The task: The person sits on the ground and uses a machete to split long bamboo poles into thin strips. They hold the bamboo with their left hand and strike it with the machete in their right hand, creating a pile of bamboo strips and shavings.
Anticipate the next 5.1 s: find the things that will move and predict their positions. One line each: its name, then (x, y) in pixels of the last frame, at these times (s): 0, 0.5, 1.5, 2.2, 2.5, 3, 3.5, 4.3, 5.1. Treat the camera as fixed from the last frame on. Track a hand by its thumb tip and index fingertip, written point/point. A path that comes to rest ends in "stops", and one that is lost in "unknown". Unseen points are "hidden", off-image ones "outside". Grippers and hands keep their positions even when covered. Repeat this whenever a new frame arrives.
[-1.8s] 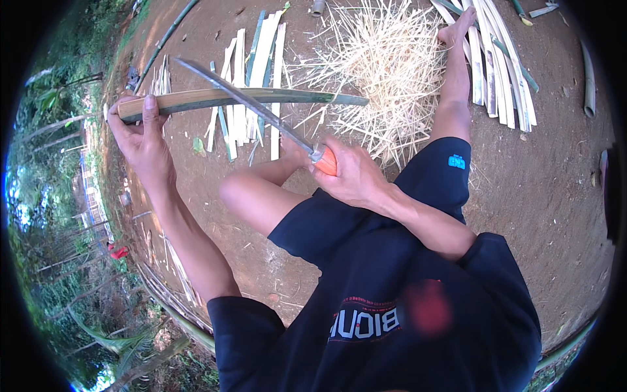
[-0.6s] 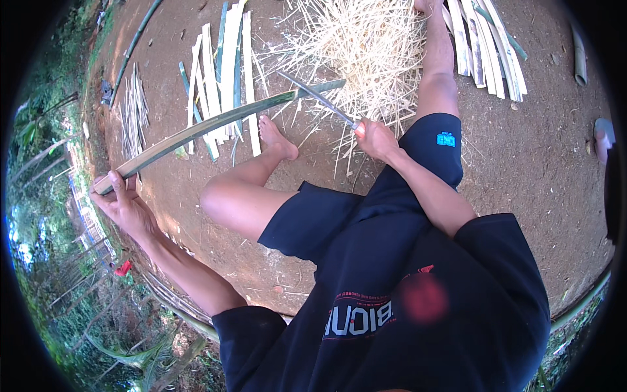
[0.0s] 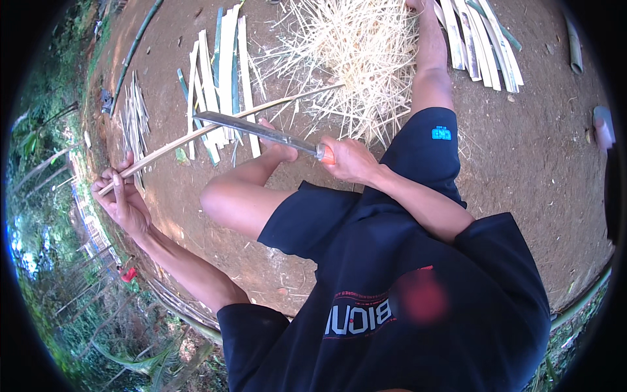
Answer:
machete with orange handle: (272, 135) (333, 101) (325, 111) (315, 115) (359, 105) (270, 131) (324, 105) (352, 97) (318, 110)
split bamboo strip with green back: (223, 122) (227, 116) (224, 116) (226, 119) (227, 117) (223, 127) (224, 131) (216, 136) (225, 136)
left hand: (116, 177)/(107, 181) (117, 174)/(108, 178) (116, 168)/(104, 169) (117, 180)/(105, 182) (115, 175)/(103, 176) (91, 205)/(111, 185) (88, 211)/(113, 193) (88, 223)/(103, 201) (96, 224)/(109, 209)
right hand: (330, 160)/(327, 149) (360, 135)/(359, 127) (356, 143)/(356, 137) (353, 145)/(352, 135) (377, 136)/(381, 130) (328, 157)/(323, 145) (353, 138)/(353, 130) (363, 128)/(369, 133) (352, 139)/(355, 134)

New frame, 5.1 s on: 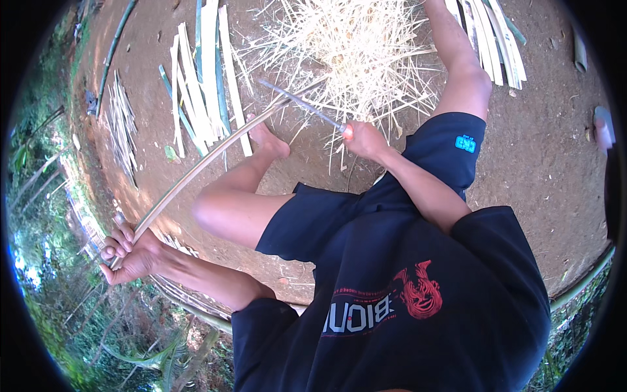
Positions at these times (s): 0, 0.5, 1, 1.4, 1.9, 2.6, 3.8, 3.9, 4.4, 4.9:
machete with orange handle: (310, 108) (338, 97) (300, 115) (343, 95) (248, 148) (342, 94) (301, 113) (290, 121) (305, 115) (338, 96)
left hand: (100, 268)/(109, 253) (94, 241)/(106, 232) (104, 256)/(112, 243) (101, 252)/(110, 241) (103, 256)/(112, 242) (110, 257)/(117, 243) (112, 267)/(121, 244) (112, 267)/(120, 244) (106, 265)/(117, 241) (103, 262)/(112, 236)
right hand: (348, 138)/(350, 131) (352, 125)/(355, 120) (341, 145)/(339, 133) (364, 120)/(368, 118) (310, 168)/(308, 158) (364, 117)/(369, 114) (341, 139)/(340, 132) (336, 145)/(334, 137) (348, 140)/(350, 133) (365, 123)/(369, 120)

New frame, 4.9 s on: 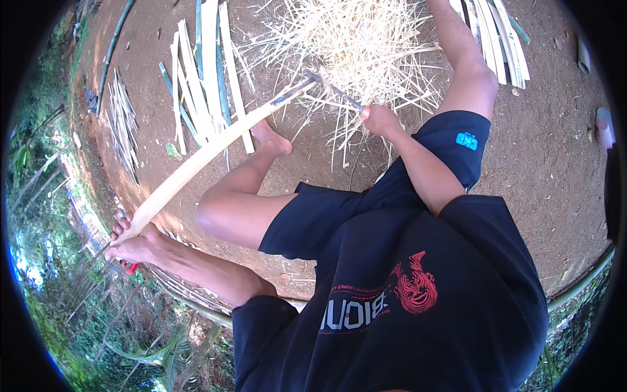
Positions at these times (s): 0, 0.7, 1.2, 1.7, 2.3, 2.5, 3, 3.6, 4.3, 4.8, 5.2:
machete with orange handle: (341, 94) (319, 106) (345, 89) (327, 95) (276, 134) (306, 113) (337, 93) (351, 100) (300, 115) (313, 107) (318, 106)
split bamboo strip with green back: (212, 150) (214, 142) (211, 143) (212, 139) (205, 152) (209, 149) (210, 145) (208, 151) (201, 163) (205, 167) (210, 166)
left hand: (108, 263)/(117, 237) (99, 241)/(115, 228) (97, 236)/(111, 224) (103, 240)/(107, 222) (100, 270)/(112, 236) (100, 266)/(115, 236) (98, 255)/(112, 232) (100, 256)/(115, 235) (111, 253)/(123, 235) (113, 263)/(126, 240) (113, 271)/(128, 246)
right hand: (368, 121)/(372, 118) (353, 134)/(352, 127) (372, 118)/(375, 115) (358, 128)/(358, 122) (335, 156)/(332, 144) (345, 145)/(344, 136) (365, 121)/(371, 117) (366, 126)/(367, 125) (341, 136)/(343, 128) (347, 134)/(349, 128) (352, 131)/(354, 124)

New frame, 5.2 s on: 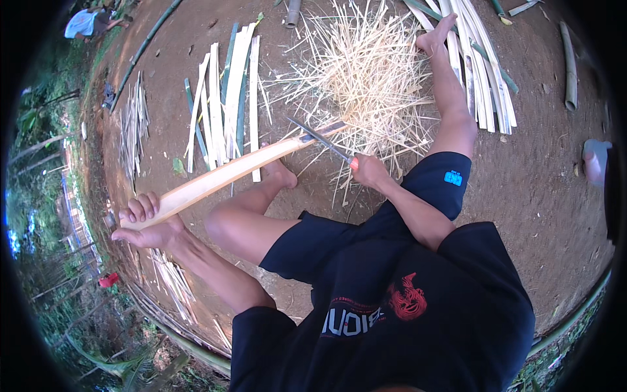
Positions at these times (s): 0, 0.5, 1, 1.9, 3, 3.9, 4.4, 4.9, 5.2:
machete with orange handle: (328, 144) (353, 140) (329, 149) (358, 140) (357, 142) (361, 145) (362, 138) (322, 150) (362, 137)
split bamboo strip with green back: (233, 171) (235, 168) (240, 171) (238, 162) (233, 155) (234, 147) (243, 148) (240, 154) (240, 158)
left hand: (110, 243)/(134, 223) (107, 245)/(131, 227) (109, 244)/(132, 225) (106, 228)/(128, 210) (99, 212)/(121, 195) (101, 192)/(121, 179) (116, 195)/(132, 182) (126, 200)/(140, 201) (129, 204)/(142, 204)
right hand: (355, 170)/(358, 164) (370, 165)/(373, 162) (362, 174)/(364, 168) (372, 169)/(377, 168) (372, 171)/(375, 169) (379, 174)/(381, 171) (379, 171)/(381, 167) (358, 175)/(358, 168) (371, 163)/(375, 162)

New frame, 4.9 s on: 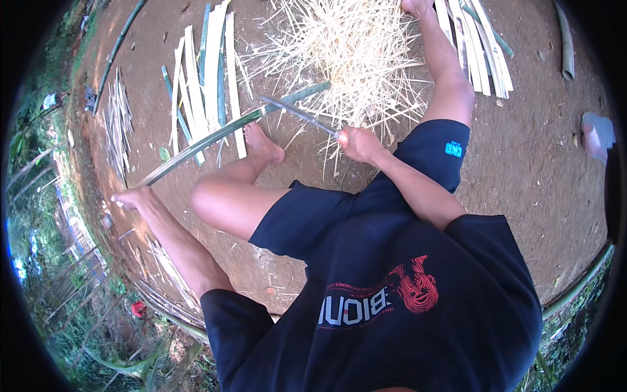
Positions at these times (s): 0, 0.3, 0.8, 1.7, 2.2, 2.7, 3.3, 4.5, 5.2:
machete with orange handle: (308, 119) (350, 103) (340, 106) (350, 116) (260, 128) (311, 118) (343, 116) (229, 153) (285, 128)
split bamboo strip with green back: (223, 131) (224, 135) (229, 137) (242, 111) (202, 143) (214, 132) (212, 123) (202, 146) (210, 141)
left hand: (112, 195)/(127, 194) (115, 199)/(129, 196) (116, 163)/(124, 162) (102, 147)/(110, 119) (86, 200)/(103, 154) (86, 205)/(102, 169) (98, 187)/(96, 173) (111, 190)/(103, 192) (111, 193)/(103, 197)
right hand: (348, 143)/(348, 136) (362, 129)/(366, 129) (352, 133)/(353, 130) (344, 134)/(350, 139) (310, 177)/(319, 163) (347, 158)/(346, 151) (354, 146)/(355, 144) (296, 187)/(297, 175) (330, 165)/(330, 155)

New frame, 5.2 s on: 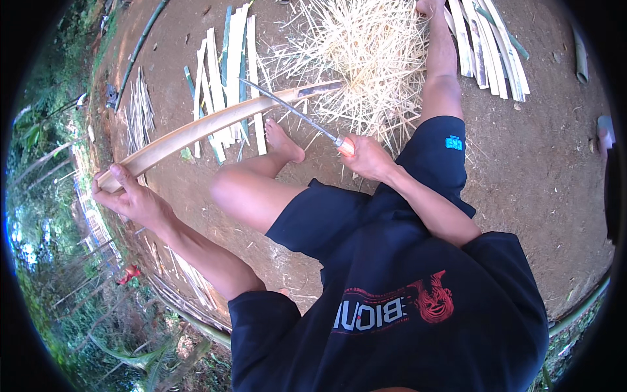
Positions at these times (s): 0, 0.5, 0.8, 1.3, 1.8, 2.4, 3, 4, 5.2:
machete with orange handle: (302, 116) (352, 108) (355, 108) (291, 120) (347, 104) (284, 127) (319, 113) (357, 106) (340, 119)
left hand: (112, 166)/(104, 171) (114, 168)/(105, 174) (115, 175)/(98, 184) (116, 179)/(105, 189) (117, 181)/(106, 191) (115, 177)/(91, 189) (112, 157)/(89, 164) (109, 143)/(90, 156) (111, 149)/(93, 161)
right hand: (347, 156)/(347, 146) (369, 139)/(370, 138) (371, 138)/(373, 141) (333, 159)/(333, 148) (368, 137)/(369, 135) (338, 157)/(334, 147) (355, 148)/(355, 140) (374, 140)/(375, 141) (369, 155)/(370, 151)

